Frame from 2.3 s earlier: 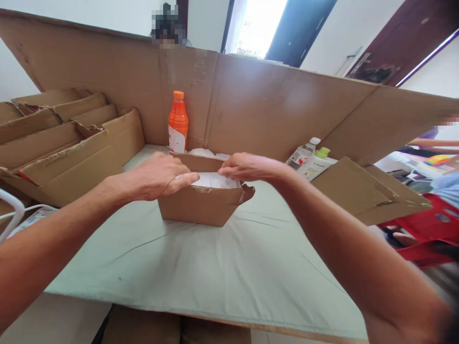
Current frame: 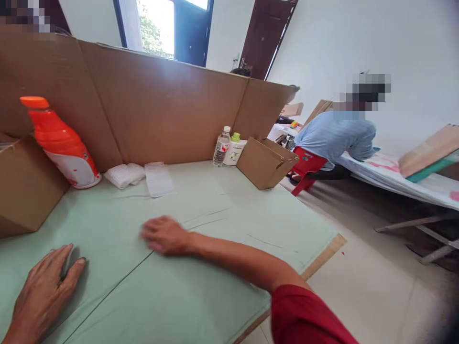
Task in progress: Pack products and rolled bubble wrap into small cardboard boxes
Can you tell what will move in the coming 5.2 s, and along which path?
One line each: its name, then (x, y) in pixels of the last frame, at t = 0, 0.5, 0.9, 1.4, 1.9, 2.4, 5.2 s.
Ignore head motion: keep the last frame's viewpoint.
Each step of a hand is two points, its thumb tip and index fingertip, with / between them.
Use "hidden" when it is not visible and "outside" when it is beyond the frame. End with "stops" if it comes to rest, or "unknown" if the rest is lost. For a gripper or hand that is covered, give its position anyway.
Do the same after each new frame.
cardboard box with white carton: (265, 162) (266, 161) (243, 223) (185, 244) (98, 229) (100, 227) (128, 206)
small bubble wrap piece: (158, 179) (158, 179) (158, 179) (158, 179) (180, 191) (205, 204) (183, 268)
left hand: (78, 261)/(75, 243) (87, 257)/(82, 248) (112, 269)/(98, 247) (155, 279)/(142, 257) (91, 258)/(65, 254) (79, 262)/(67, 256) (148, 341)/(182, 299)
right hand: (145, 245)/(145, 238) (262, 149)/(268, 159) (290, 225)/(284, 216) (229, 240)/(212, 236) unknown

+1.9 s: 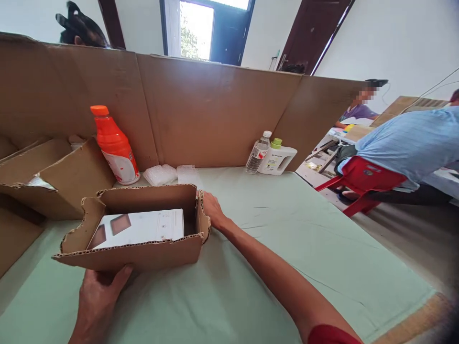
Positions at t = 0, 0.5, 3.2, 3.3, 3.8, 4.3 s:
cardboard box with white carton: (136, 232) (137, 236) (167, 219) stops
small bubble wrap piece: (210, 198) (237, 219) (212, 292) (213, 297) (205, 328) (205, 322)
left hand: (128, 258)/(109, 248) (119, 262)/(110, 251) outside/(212, 332) outside/(212, 335) outside (183, 336)/(185, 292)

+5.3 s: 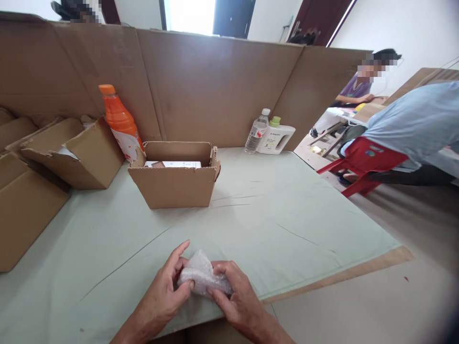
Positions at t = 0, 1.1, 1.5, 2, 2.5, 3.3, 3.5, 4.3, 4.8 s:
cardboard box with white carton: (176, 177) (176, 177) (174, 172) (175, 172) (175, 173) (172, 174) (150, 177) (16, 210) (0, 214)
small bubble wrap piece: (203, 275) (210, 195) (214, 161) (207, 166) (206, 166) (196, 163) (172, 163) (32, 169) (32, 169)
left hand: (187, 279)/(186, 242) (160, 199)/(156, 166) (153, 181)/(161, 162) (153, 181)/(162, 163) (140, 193)/(119, 166) (144, 206)/(128, 185) (131, 229)/(114, 207) (61, 256)/(16, 254) (73, 271)/(44, 261)
right hand: (216, 291)/(212, 271) (224, 182)/(219, 173) (217, 152)/(216, 151) (211, 161)/(211, 163) (225, 163)/(224, 168) (191, 196)/(199, 192) (176, 194)/(182, 191) (87, 241)/(83, 218) (122, 333)/(113, 300)

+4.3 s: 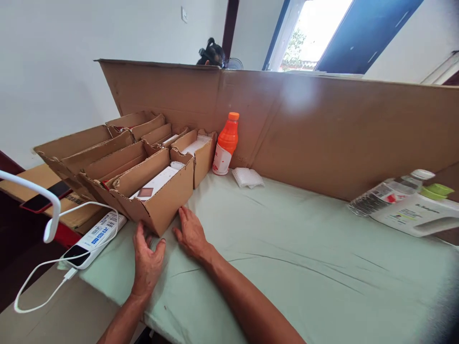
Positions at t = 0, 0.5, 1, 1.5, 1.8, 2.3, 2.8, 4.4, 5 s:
long bubble wrap sheet: (196, 145) (196, 145) (196, 145) (196, 145) (196, 145) (196, 145) (196, 145) (194, 144) (258, 163)
small bubble wrap piece: (176, 166) (176, 166) (176, 166) (176, 166) (171, 163) (175, 164) hidden (225, 182) (225, 182)
left hand: (162, 236)/(142, 219) (165, 254)/(152, 233) (183, 281)/(187, 266) (196, 224)/(202, 216) (189, 217)/(186, 199) (192, 218)/(186, 200) stops
right hand: (174, 230)/(176, 210) outside/(188, 307) outside/(268, 330) (246, 285)/(232, 271) (178, 159)/(175, 161) (186, 143)/(181, 147) unknown

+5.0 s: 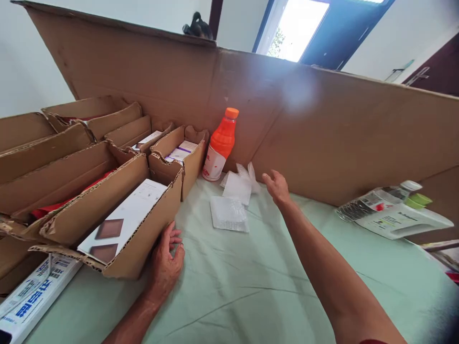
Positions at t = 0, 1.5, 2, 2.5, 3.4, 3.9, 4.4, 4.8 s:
cardboard box with white carton: (122, 220) hidden (136, 218) (130, 216) stops
right hand: (263, 171)/(255, 170) (137, 145)/(133, 152) (130, 153)/(129, 156) (119, 139)/(119, 140) (233, 189)/(231, 184) (207, 218)/(205, 210) (224, 205)/(234, 190) (225, 205)/(227, 191)

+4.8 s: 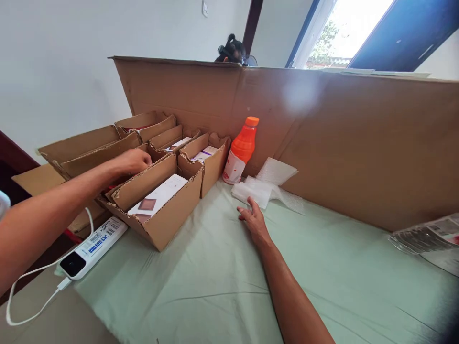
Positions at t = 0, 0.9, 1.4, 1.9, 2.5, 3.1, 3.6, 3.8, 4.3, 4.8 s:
rolled bubble wrap piece: hidden hidden hidden hidden (219, 209) (247, 183) (248, 182) (248, 182) (248, 182) hidden
rolled bubble wrap piece: hidden hidden hidden hidden hidden hidden hidden hidden (149, 106) (280, 199)
left hand: (150, 165)/(147, 167) (120, 144)/(121, 145) unknown
right hand: (239, 206)/(243, 195) (243, 189)/(243, 186) (241, 194)/(243, 189) (242, 194)/(243, 188) (231, 224)/(226, 195) (240, 193)/(240, 187) (241, 194)/(241, 187) (241, 195)/(241, 187) (241, 194)/(240, 188) (281, 218)/(273, 212)

